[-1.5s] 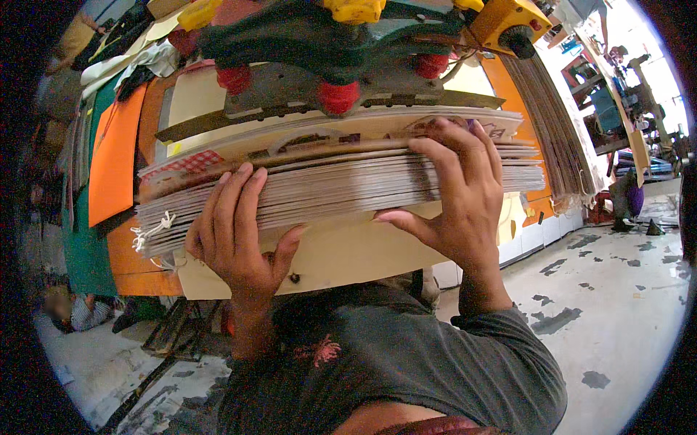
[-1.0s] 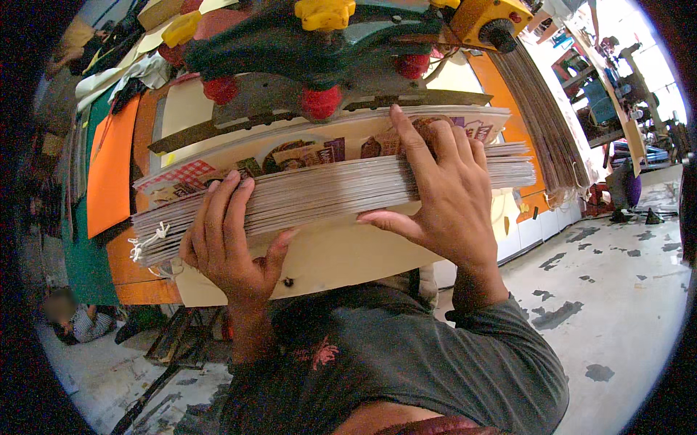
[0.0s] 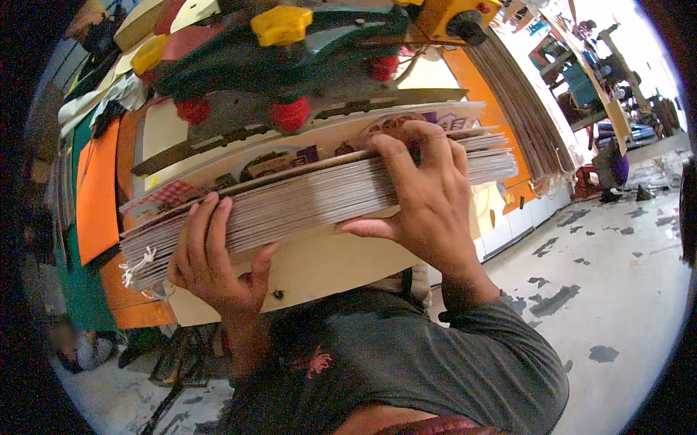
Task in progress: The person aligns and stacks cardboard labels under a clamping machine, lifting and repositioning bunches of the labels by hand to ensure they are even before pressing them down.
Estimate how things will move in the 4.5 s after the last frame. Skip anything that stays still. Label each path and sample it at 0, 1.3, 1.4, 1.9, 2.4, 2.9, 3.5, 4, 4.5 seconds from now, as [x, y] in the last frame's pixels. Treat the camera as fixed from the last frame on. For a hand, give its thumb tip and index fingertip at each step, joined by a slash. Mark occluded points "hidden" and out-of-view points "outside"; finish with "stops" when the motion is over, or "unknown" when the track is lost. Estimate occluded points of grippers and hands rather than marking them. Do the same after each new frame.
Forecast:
thick stack of printed cardboard labels: [316, 190] [316, 188] [317, 191] [308, 195] [301, 196] [303, 197] [303, 205] [296, 183] [295, 171]
left hand: [272, 242]/[220, 199] [268, 242]/[216, 200] [269, 246]/[216, 203] [270, 246]/[220, 205] [273, 244]/[224, 203] [273, 238]/[224, 199] [258, 246]/[196, 196] [252, 230]/[195, 180] [246, 212]/[197, 156]
right hand: [342, 229]/[376, 138] [339, 229]/[376, 144] [341, 231]/[378, 147] [342, 233]/[370, 108] [343, 233]/[365, 109] [344, 229]/[375, 123] [359, 229]/[372, 148] [359, 208]/[371, 133] [358, 185]/[365, 111]

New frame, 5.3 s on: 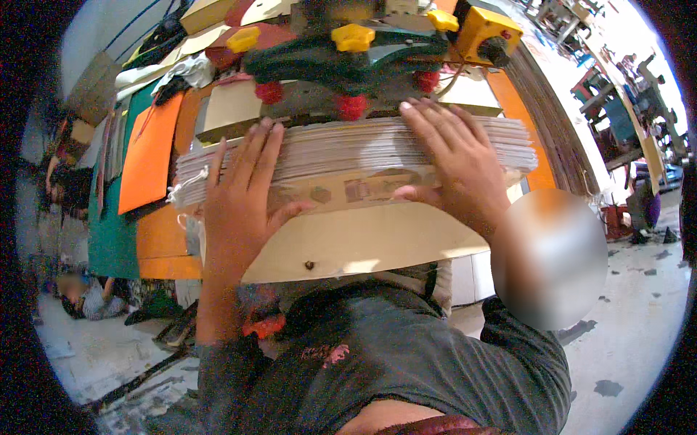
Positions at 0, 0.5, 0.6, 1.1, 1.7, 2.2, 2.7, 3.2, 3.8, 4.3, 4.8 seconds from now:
thick stack of printed cardboard labels: [348, 160] [368, 152] [360, 156] [347, 155] [349, 163] [372, 154] [381, 154] [377, 156] stops
thin bunch of printed cardboard labels: [572, 117] [572, 117] [572, 117] [572, 117] [572, 117] [572, 117] [572, 117] [572, 117] [572, 117] [570, 102] [576, 106]
left hand: [308, 205]/[277, 126] [289, 180]/[246, 126] [287, 178]/[243, 128] [290, 174]/[249, 130] [310, 196]/[276, 126] [296, 187]/[265, 123] [260, 187]/[241, 144] [246, 194]/[233, 160] stops
right hand: [400, 191]/[409, 106] [397, 167]/[433, 114] [393, 167]/[429, 113] [396, 164]/[425, 112] [396, 185]/[411, 109] [388, 183]/[402, 109] [562, 168]/[576, 157] [601, 193]/[615, 176] [586, 184]/[605, 150] [586, 184]/[602, 146] [597, 183]/[611, 150]

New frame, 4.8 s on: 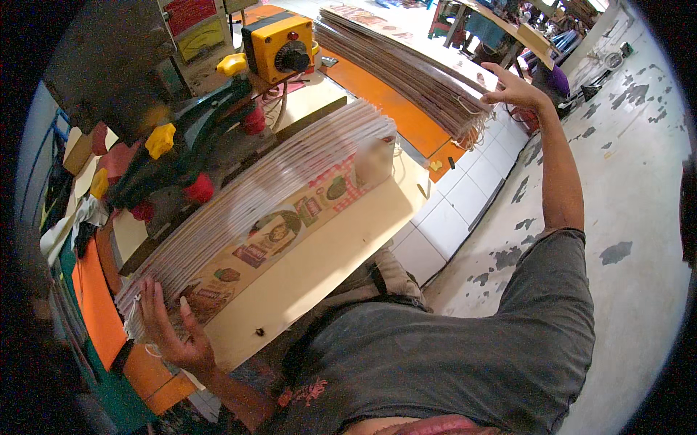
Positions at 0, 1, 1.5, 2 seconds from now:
right hand: [483, 100]/[482, 62] [489, 122]/[491, 77] [521, 100]/[513, 112] [505, 95]/[498, 96]

